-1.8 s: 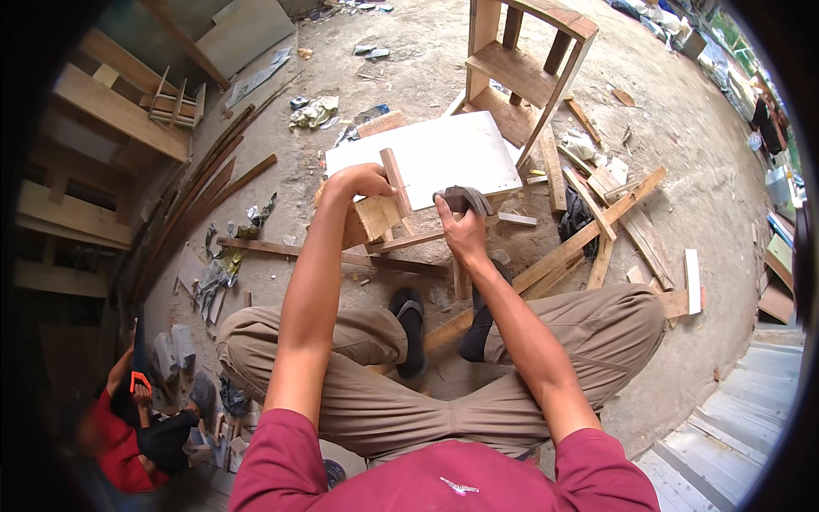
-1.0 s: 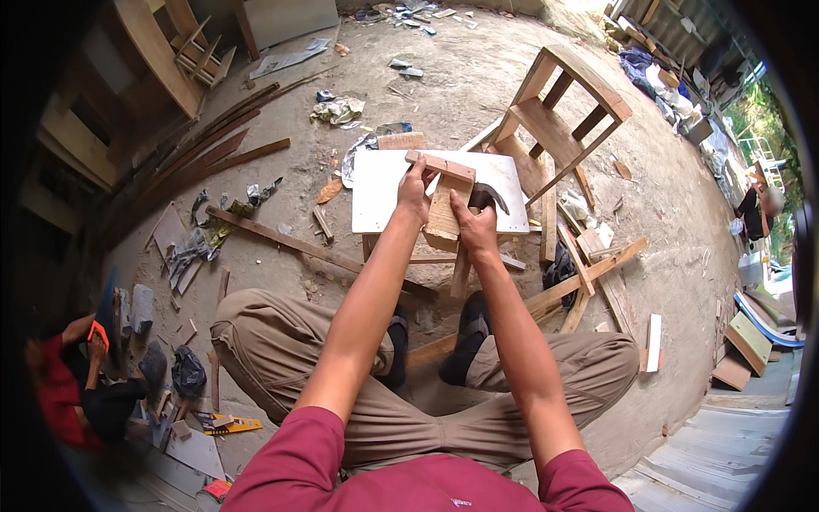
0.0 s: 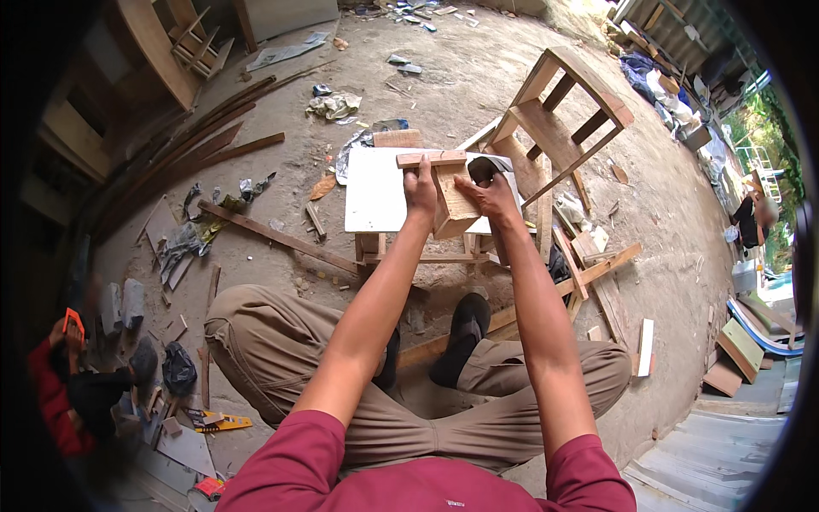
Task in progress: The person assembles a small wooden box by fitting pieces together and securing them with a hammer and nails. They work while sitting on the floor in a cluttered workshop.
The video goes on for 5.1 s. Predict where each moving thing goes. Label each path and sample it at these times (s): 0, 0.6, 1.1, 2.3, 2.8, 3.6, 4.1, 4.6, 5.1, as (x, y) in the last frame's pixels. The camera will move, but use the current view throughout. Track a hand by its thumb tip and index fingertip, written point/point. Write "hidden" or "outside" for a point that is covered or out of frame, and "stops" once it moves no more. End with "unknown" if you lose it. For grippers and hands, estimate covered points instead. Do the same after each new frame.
small wooden box with attached strip: (450, 198) (437, 198) (447, 201) (442, 203) (447, 202) (445, 208) (447, 210) (453, 211) (454, 216)
claw hammer with wooden handle: (489, 189) (474, 172) (491, 170) (474, 179) (481, 152) (474, 164) (465, 165) (480, 163) (469, 166)
left hand: (425, 156)/(428, 163) (381, 153)/(372, 145) (401, 180)/(401, 171) (430, 176)/(421, 169) (432, 177)/(425, 170) (435, 181)/(423, 170) (438, 183)/(425, 176) (439, 190)/(427, 182) (444, 189)/(426, 183)
right hand: (459, 182)/(474, 174) (445, 183)/(465, 166) (466, 170)/(483, 159) (458, 155)/(460, 157) (458, 135)/(455, 125) (451, 139)/(457, 137) (445, 152)/(449, 151) (455, 152)/(462, 152) (449, 158)/(454, 155)

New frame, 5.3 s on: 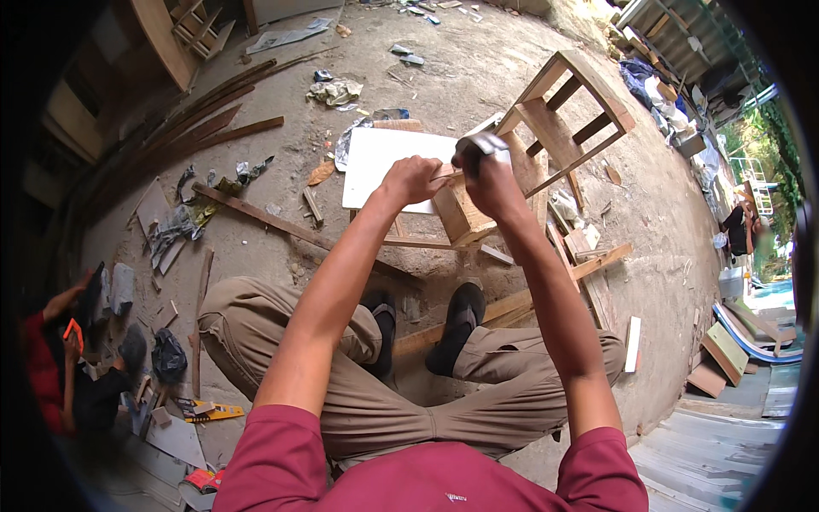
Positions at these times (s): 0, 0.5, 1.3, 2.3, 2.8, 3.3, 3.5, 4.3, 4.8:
small wooden box with attached strip: (461, 211) (464, 186) (553, 187) (467, 151) (424, 191) (439, 185) (415, 188) stops
claw hammer with wooden handle: (482, 161) (521, 245) (547, 269) (545, 268) (517, 274) (511, 278) (520, 294) (516, 321) (516, 321)
left hand: (444, 185)/(427, 179) (447, 175)/(444, 157) (535, 242)/(540, 202) (457, 155)/(447, 167) (404, 181)/(387, 185) (440, 196)/(435, 173) (470, 220)/(481, 203) (475, 244)/(489, 204) (479, 247)/(492, 204)
right hand: (467, 148)/(467, 139) (519, 198)/(513, 218) (571, 221)/(556, 212) (551, 217)/(542, 224) (513, 231)/(509, 242) (497, 271)/(507, 279) (517, 293)/(520, 301) (542, 281)/(558, 276) (545, 275)/(557, 276)

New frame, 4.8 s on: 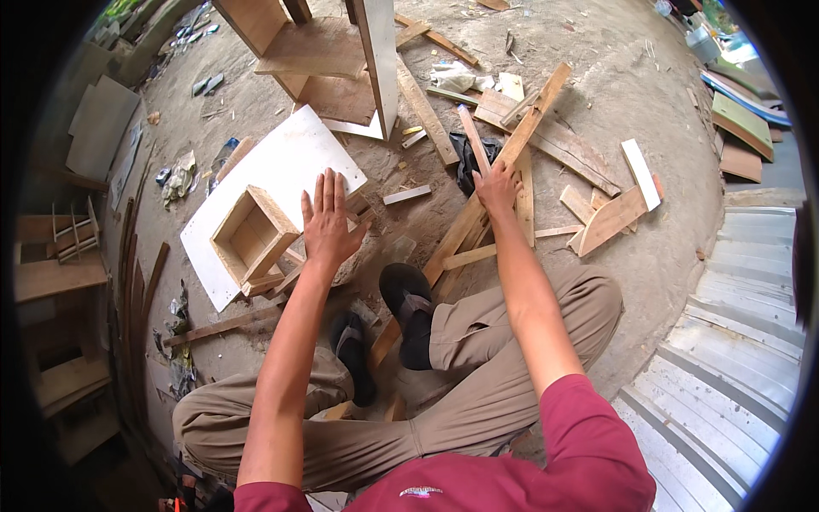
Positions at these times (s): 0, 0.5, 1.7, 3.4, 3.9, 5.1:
small wooden box with attached strip: (255, 236) (255, 236) (256, 222) (246, 231) (251, 231) (231, 233)
grey-tan wood strip: (520, 109) (520, 106) (309, 194) (249, 266) (253, 261) (270, 231)
left hand: (367, 224)/(337, 175) (370, 233)/(339, 181) (259, 255)/(252, 263) (259, 262)/(266, 255) (261, 259)/(270, 253) (263, 306)/(268, 306)
right hand: (486, 173)/(501, 164) (500, 124)/(506, 120) (314, 228)/(312, 216) (291, 281)/(286, 259) (289, 281)/(285, 249) (331, 260)/(336, 252)

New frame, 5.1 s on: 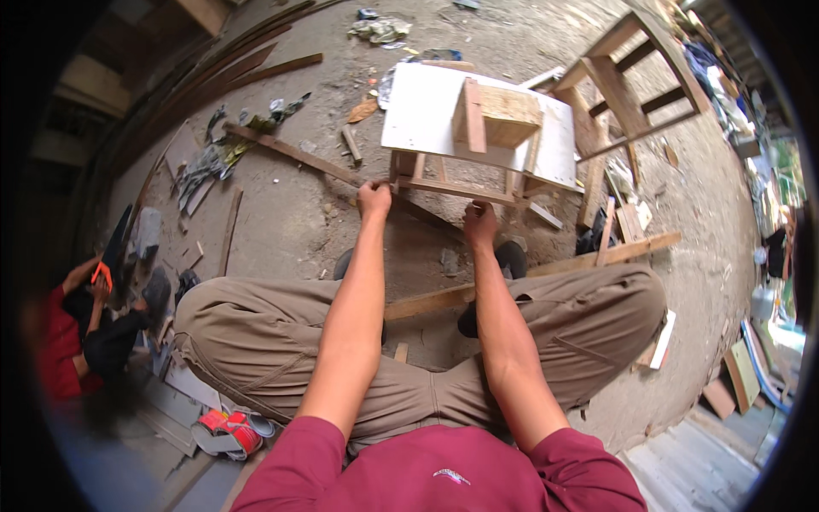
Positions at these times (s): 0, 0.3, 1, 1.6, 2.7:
short weathered wood offcut: (351, 143) (351, 143) (373, 135) (440, 207) (358, 196)
left hand: (388, 183)/(387, 187) (368, 168)/(357, 166) (376, 153)/(377, 158) (414, 181)/(412, 175) (404, 214)/(402, 215)
right hand: (471, 208)/(477, 206) (457, 218)/(457, 215) (438, 210)/(439, 211) (459, 220)/(467, 212) (450, 219)/(458, 219)

